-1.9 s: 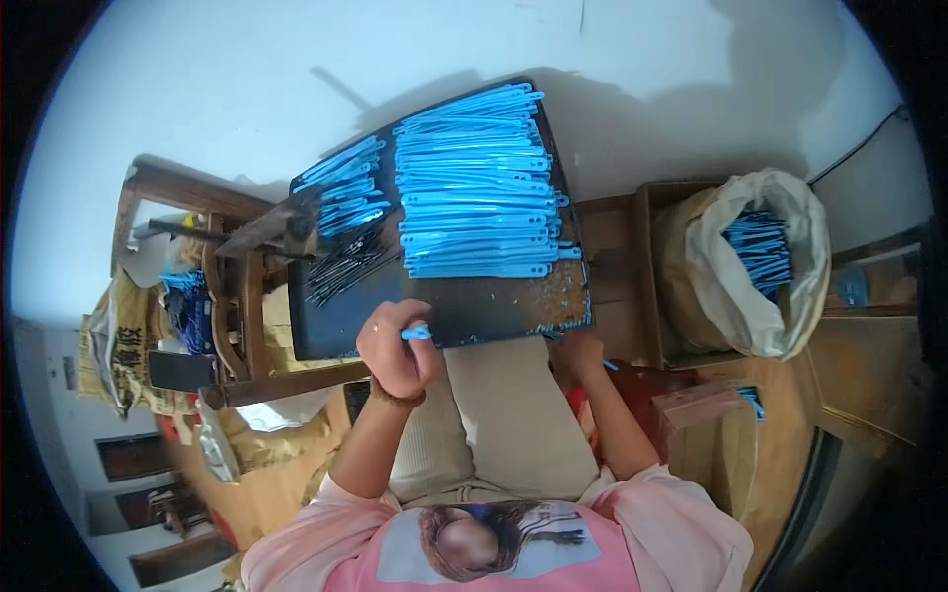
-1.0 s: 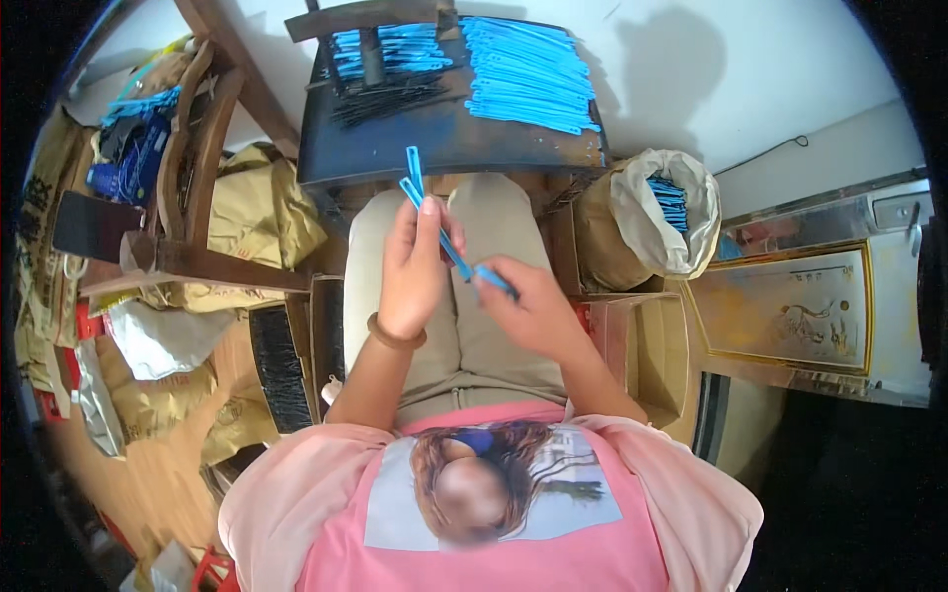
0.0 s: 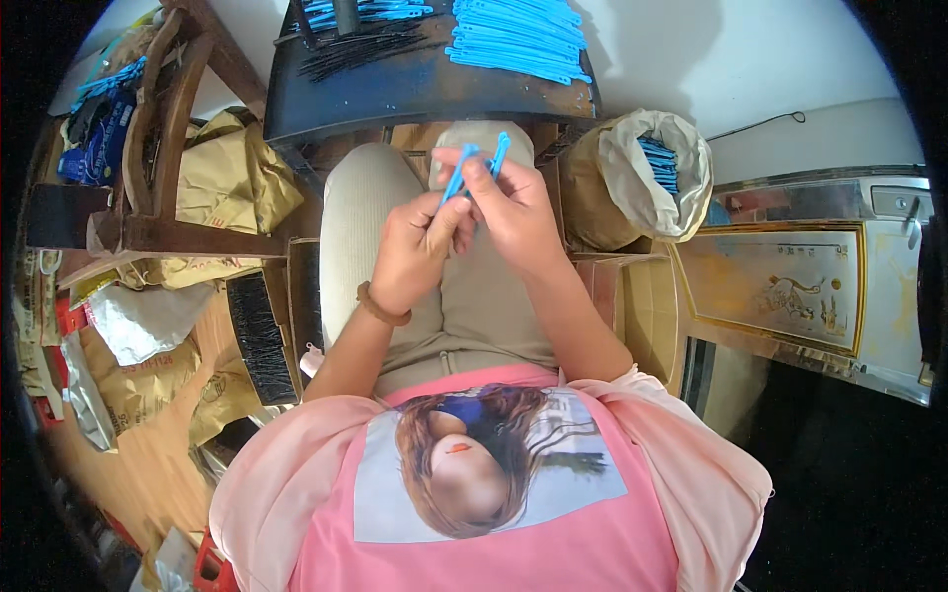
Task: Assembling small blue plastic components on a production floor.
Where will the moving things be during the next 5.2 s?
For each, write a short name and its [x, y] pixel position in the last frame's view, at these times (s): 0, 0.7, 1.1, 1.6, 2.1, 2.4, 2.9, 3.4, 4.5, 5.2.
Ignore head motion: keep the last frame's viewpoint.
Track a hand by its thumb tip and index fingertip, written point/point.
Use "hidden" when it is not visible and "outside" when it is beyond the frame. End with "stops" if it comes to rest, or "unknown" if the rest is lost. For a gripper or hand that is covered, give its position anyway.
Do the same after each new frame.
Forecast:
blue plastic strip: [498, 157] [525, 147] [582, 86] [516, 51] [511, 68] [496, 68] [496, 62] [461, 30] [441, 6] [414, 35]
blue plastic strip: [490, 172] [510, 138] [585, 103] [532, 64] [514, 84] [505, 85] [502, 85] [470, 47] [460, 26] [440, 57]
blue plastic strip: [455, 184] [492, 156] [578, 114] [537, 87] [517, 102] [507, 103] [506, 103] [482, 59] [474, 32] [448, 59]
thin black pin: hidden hidden hidden hidden hidden hidden hidden [400, 7] [409, 9] [374, 38]
left hand: [466, 205]/[472, 224] [492, 185]/[496, 165] [439, 150]/[455, 145] [354, 53]/[355, 40] [370, 47]/[374, 32] [364, 51]/[367, 41] [362, 33]/[364, 23] [402, 22]/[392, 14] [404, 23]/[399, 12] [391, 51]/[393, 44]
right hand: [465, 162]/[434, 165] [494, 145]/[464, 151] [582, 87]/[557, 83] [501, 65]/[495, 39] [500, 93]/[483, 44] [492, 94]/[468, 47] [496, 88]/[470, 47] [469, 51]/[455, 14] [444, 24]/outside [431, 59]/[410, 23]

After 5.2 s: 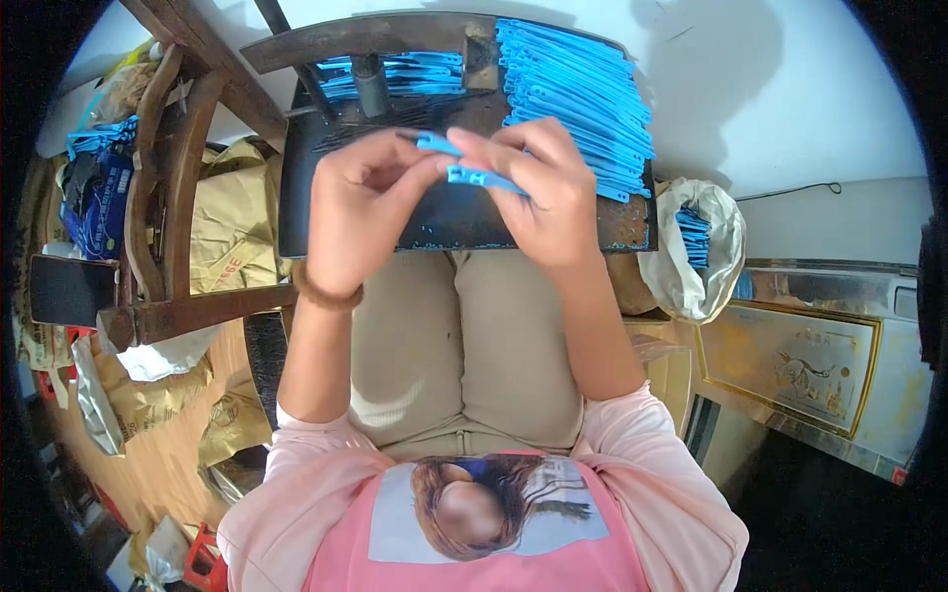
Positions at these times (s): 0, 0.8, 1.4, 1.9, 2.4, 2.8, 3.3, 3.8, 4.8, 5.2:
blue plastic strip: [462, 149] [479, 228] stops
blue plastic strip: [492, 179] [522, 174] [521, 167] [489, 114] [490, 101] [499, 99] [501, 96] [501, 100] [466, 148] [474, 209]
blue plastic strip: [501, 184] [550, 188] [549, 190] [520, 148] [522, 137] [527, 132] [524, 124] [524, 127] [496, 176] [526, 206]
thin black pin: [410, 139] [486, 228] [486, 228] [486, 228] [486, 228] [486, 228] [486, 228] [486, 228] hidden hidden
thin black pin: hidden hidden [430, 112] [441, 94] [454, 88] [462, 84] [462, 78] [459, 83] [411, 128] [435, 214]
left hand: [432, 160]/[434, 148] [444, 170]/[449, 152] [410, 148]/[413, 129] [435, 116]/[434, 102] [446, 111]/[446, 96] [447, 110]/[450, 92] [457, 101]/[457, 88] [449, 105]/[451, 93] [446, 159]/[441, 145] [444, 220]/[451, 178]
right hand: [480, 173]/[458, 131] [514, 196]/[528, 166] [520, 185]/[518, 152] [489, 139]/[488, 96] [491, 127]/[492, 90] [496, 111]/[502, 86] [499, 113]/[498, 80] [498, 118]/[496, 84] [473, 163]/[453, 128] [486, 195]/[467, 172]

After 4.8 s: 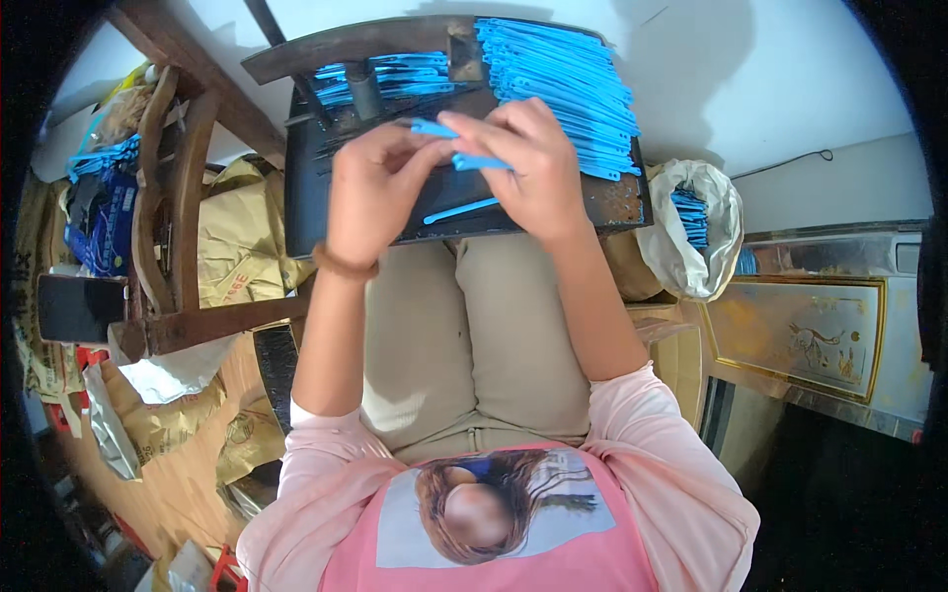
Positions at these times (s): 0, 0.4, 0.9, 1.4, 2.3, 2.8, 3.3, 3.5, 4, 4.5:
blue plastic strip: [459, 138] [471, 197] [488, 216] [473, 219] stops
blue plastic strip: [490, 163] [522, 190] [542, 197] [537, 169] [484, 103] [475, 94] [484, 100] [482, 125] [486, 190] [473, 204]
thin black pin: [406, 126] [435, 205] hidden hidden hidden hidden hidden hidden hidden hidden
thin black pin: hidden hidden [452, 165] [455, 171] [436, 89] [442, 89] [446, 90] [434, 116] [400, 213] hidden
left hand: [442, 152]/[436, 140] [444, 211]/[447, 169] [445, 230]/[457, 213] [426, 179]/[435, 156] [431, 112]/[432, 95] [435, 111]/[442, 95] [437, 114]/[444, 98] [438, 136]/[436, 124] [359, 200]/[360, 197] [396, 180]/[404, 188]
right hand: [467, 153]/[445, 121] [482, 184]/[462, 163] [495, 196]/[504, 159] [519, 173]/[529, 161] [465, 106]/[469, 88] [456, 98]/[457, 88] [459, 104]/[465, 97] [445, 124]/[453, 101] [422, 216]/[430, 201] [463, 210]/[469, 196]

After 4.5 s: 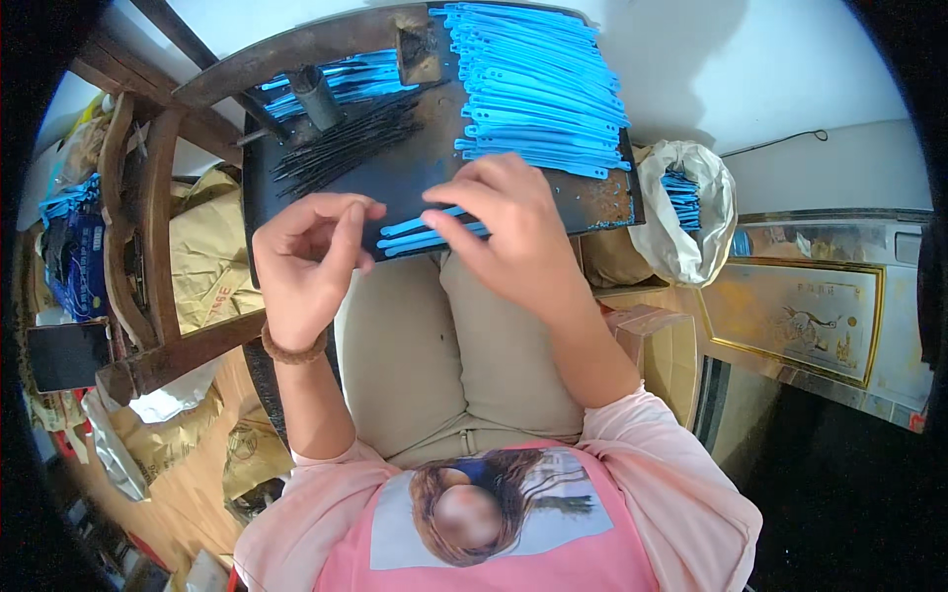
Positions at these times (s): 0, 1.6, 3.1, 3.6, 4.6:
blue plastic strip: [441, 216] [426, 223] [447, 188] [443, 199] [443, 199]
left hand: [354, 199]/[365, 206] [293, 187]/[317, 217] [351, 178]/[354, 156] [334, 167]/[344, 145] [395, 168]/[393, 149]

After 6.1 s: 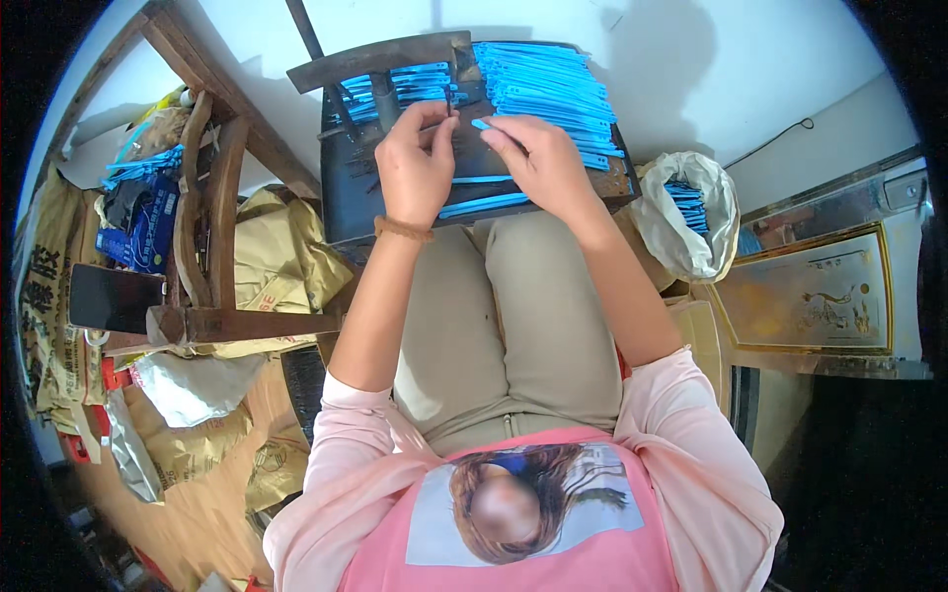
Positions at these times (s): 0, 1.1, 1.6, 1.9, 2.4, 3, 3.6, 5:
blue plastic strip: [512, 142] [496, 107] [498, 105] [500, 107] [493, 127] [511, 165] [481, 194] [481, 198]
thin black pin: [447, 104] [453, 98] [452, 97] [452, 97] [442, 121] [439, 206] hidden hidden
left hand: [449, 120]/[445, 111] [452, 116]/[452, 103] [451, 115]/[451, 103] [453, 116]/[453, 104] [449, 136]/[445, 125] [462, 203]/[462, 188] [420, 180]/[424, 167] [423, 169]/[432, 152]
right hand: [489, 136]/[488, 122] [472, 101]/[471, 93] [472, 101]/[473, 96] [474, 104]/[477, 101] [455, 129]/[464, 117] [473, 175]/[483, 162] [446, 205]/[447, 201] [539, 161]/[539, 149]

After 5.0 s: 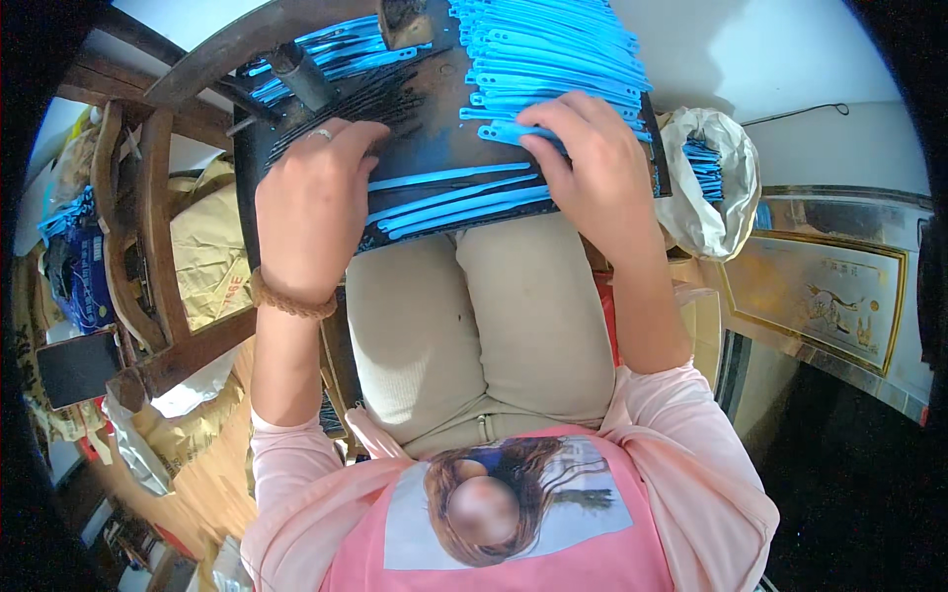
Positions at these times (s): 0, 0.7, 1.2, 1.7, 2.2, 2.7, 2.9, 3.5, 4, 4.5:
blue plastic strip: [551, 139] [518, 134] [511, 111] [507, 99] [534, 68] [524, 8] [518, 17] [523, 36] [526, 52] [514, 85]
thin black pin: hidden [380, 69] [391, 66] [403, 65] hidden hidden hidden hidden hidden [413, 46]
left hand: [365, 158]/[376, 134] [376, 105]/[369, 85] [390, 93]/[388, 76] [397, 85]/[396, 70] [442, 72]/[430, 53] [457, 43]/[450, 29] [469, 34]/[465, 16] [468, 48]/[462, 38] [422, 63]/[415, 45] [407, 75]/[400, 56]
right hand: [531, 138]/[531, 122] [461, 130]/[453, 99] [443, 90]/[440, 60] [442, 80]/[439, 57] [504, 41]/[503, 23] [498, 14]/outside [489, 11]/outside [551, 10]/outside [476, 42]/[478, 17] [452, 60]/[454, 39]

